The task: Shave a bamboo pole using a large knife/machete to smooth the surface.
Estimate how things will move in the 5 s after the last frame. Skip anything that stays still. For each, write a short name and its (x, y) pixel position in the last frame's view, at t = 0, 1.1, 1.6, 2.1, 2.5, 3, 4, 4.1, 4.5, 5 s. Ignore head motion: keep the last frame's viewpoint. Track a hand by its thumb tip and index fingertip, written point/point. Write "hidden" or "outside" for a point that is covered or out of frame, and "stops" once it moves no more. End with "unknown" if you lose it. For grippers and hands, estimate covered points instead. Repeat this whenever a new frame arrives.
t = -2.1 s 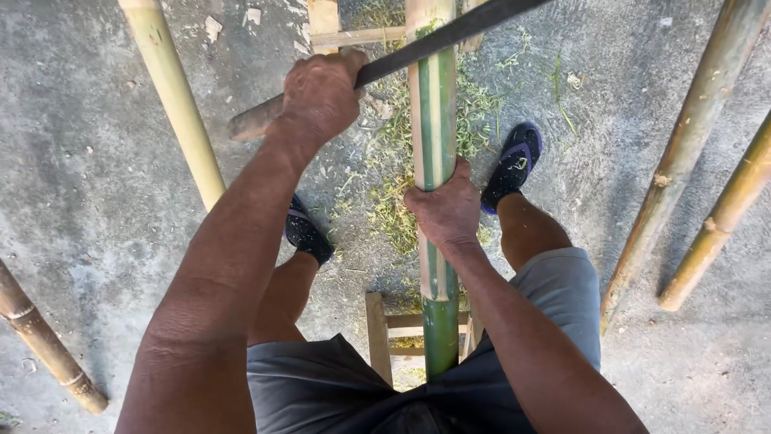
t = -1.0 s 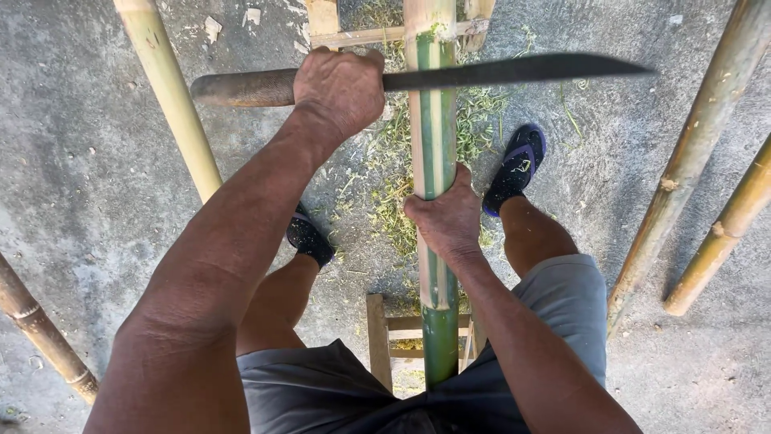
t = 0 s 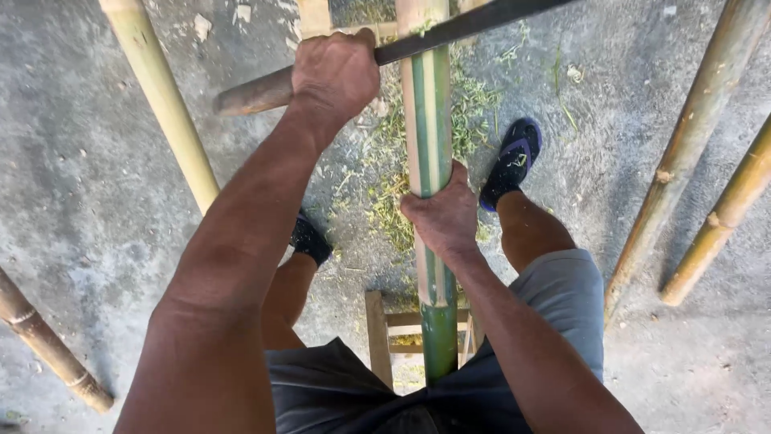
machete with wooden handle: (407, 46) (407, 54) (400, 67) (395, 52) (439, 79) (404, 60) (394, 67) (385, 41) (362, 4) (390, 17)
green partly shaved bamboo pole: (428, 121) (431, 130) (429, 130) (428, 130) (429, 129) (427, 138) (428, 140) (428, 131) (435, 136) (440, 143)
left hand: (368, 65)/(351, 60) (364, 75)/(350, 70) (353, 70)/(336, 75) (364, 67)/(355, 66) (362, 77)/(359, 80) (353, 68)/(337, 72) (349, 69)/(335, 63) (346, 60)/(334, 52) (376, 11)/outside (389, 22)/(351, 27)

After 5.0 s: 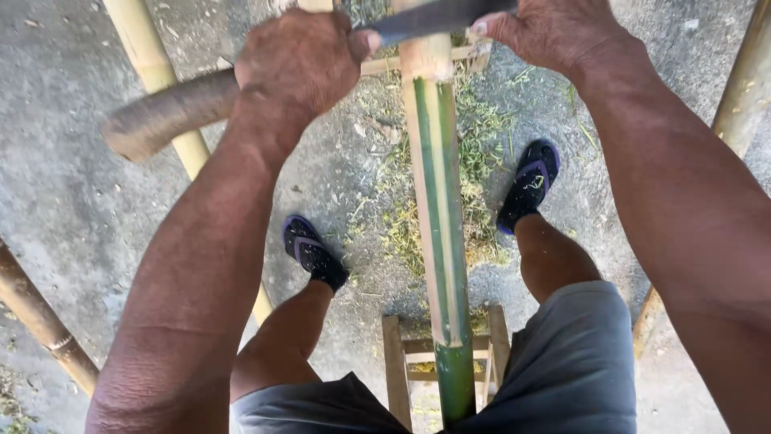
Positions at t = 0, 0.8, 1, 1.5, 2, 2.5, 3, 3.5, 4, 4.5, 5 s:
machete with wooden handle: (379, 34) (378, 43) (376, 48) (373, 65) (370, 120) (273, 397) (297, 400) (322, 402) (324, 375) (334, 373) (331, 389)
green partly shaved bamboo pole: (435, 166) (435, 166) (435, 166) (435, 166) (435, 166) (455, 212) (461, 235) (475, 192) (501, 127) (464, 137) (454, 115)
left hand: (377, 39)/(341, 45) (372, 61)/(338, 75) (372, 73)/(335, 88) (370, 76)/(340, 102) (342, 153)/(335, 180) (299, 396)/(301, 403) (304, 395)/(305, 394) (331, 395)/(331, 394) (336, 375)/(338, 373) (344, 367)/(339, 363) (343, 383)/(338, 380)

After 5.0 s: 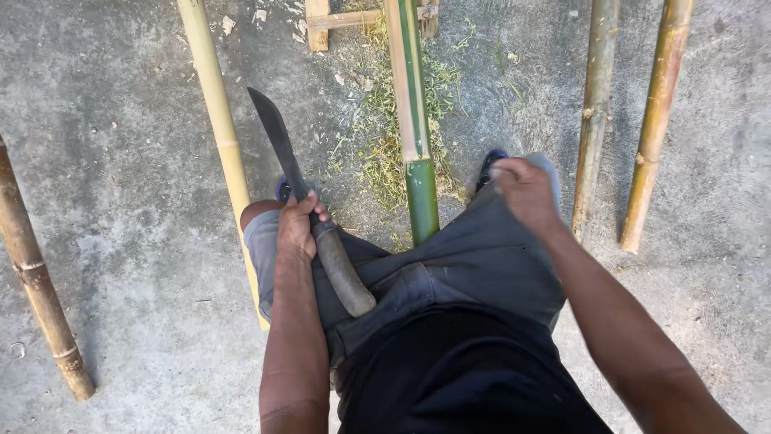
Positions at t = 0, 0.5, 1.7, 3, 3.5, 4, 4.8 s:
machete with wooden handle: (305, 200) (312, 198) (342, 25) outside outside (341, 28) (357, 140)
left hand: (315, 192)/(311, 195) (320, 196)/(318, 188) (329, 30)/(313, 56) outside outside (341, 31)/(317, 46) (354, 140)/(336, 152)
right hand: (495, 175)/(492, 170) (567, 264)/(577, 253) outside unknown

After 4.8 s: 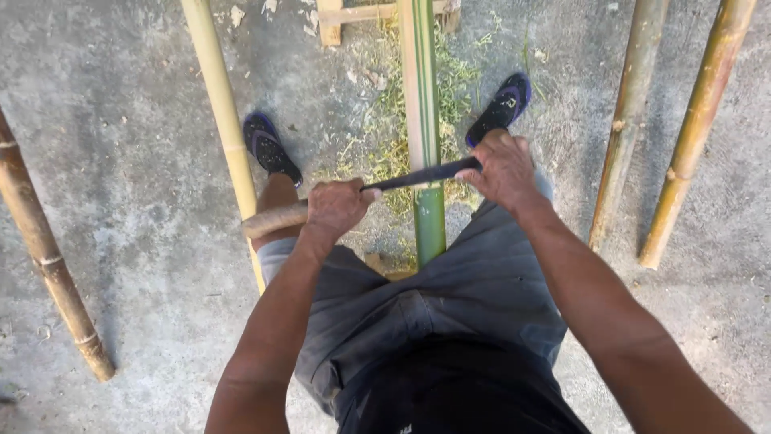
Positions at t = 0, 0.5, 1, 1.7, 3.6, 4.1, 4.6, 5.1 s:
machete with wooden handle: (383, 186) (376, 41) outside (386, 114) outside (367, 32) outside (380, 108)
left hand: (381, 191)/(359, 195) (375, 41)/(346, 67) outside (388, 119)/(358, 132) outside/(330, 3) (363, 32)/(334, 54) outside/(339, 10) (381, 112)/(359, 123)
right hand: (456, 178)/(475, 161) (464, 33)/(482, 23) outside (464, 108)/(486, 97) outside (447, 18)/(472, 11) outside (456, 97)/(481, 87)

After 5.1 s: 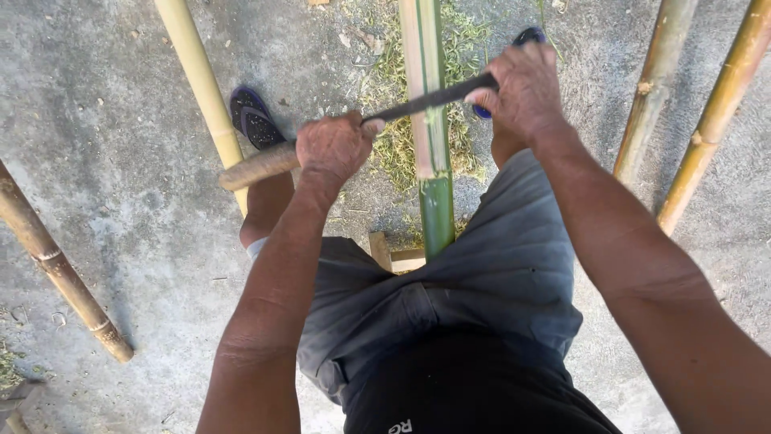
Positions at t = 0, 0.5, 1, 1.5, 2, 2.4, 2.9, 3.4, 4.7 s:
machete with wooden handle: (379, 118) (399, 179) (371, 4) (380, 52) (388, 132) (393, 143) (399, 166) (399, 158) (401, 180)
left hand: (380, 126)/(357, 136) (394, 188)/(364, 200) (372, 11)/(337, 23) (376, 59)/(353, 74) (392, 136)/(369, 147) (393, 148)/(369, 160) (404, 172)/(377, 178) (400, 165)/(371, 176) (394, 191)/(374, 199)
right hand: (462, 101)/(490, 85) (475, 171)/(491, 155) outside (461, 34)/(481, 15) (467, 116)/(489, 99) (470, 125)/(489, 99) (482, 155)/(502, 135) (481, 140)/(497, 114) (491, 159)/(507, 126)

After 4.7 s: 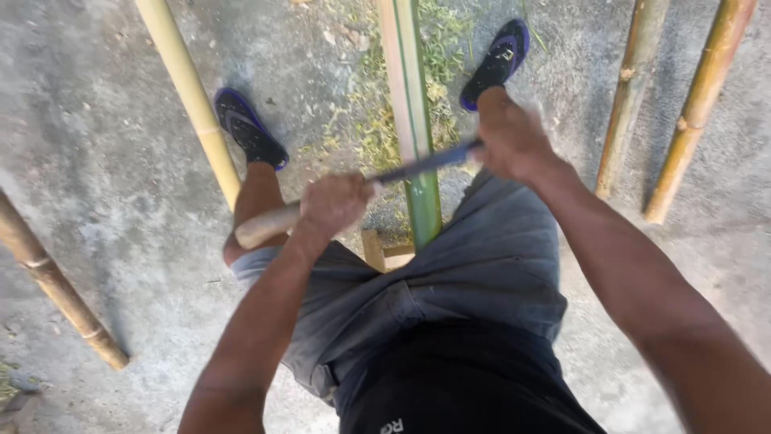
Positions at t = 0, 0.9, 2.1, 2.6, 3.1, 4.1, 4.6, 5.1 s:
machete with wooden handle: (383, 177) (386, 163) hidden hidden outside (367, 170) (339, 10) outside
left hand: (375, 189)/(357, 196) (390, 161)/(370, 170) unknown
right hand: (473, 155)/(488, 121) (469, 138)/(475, 126) unknown

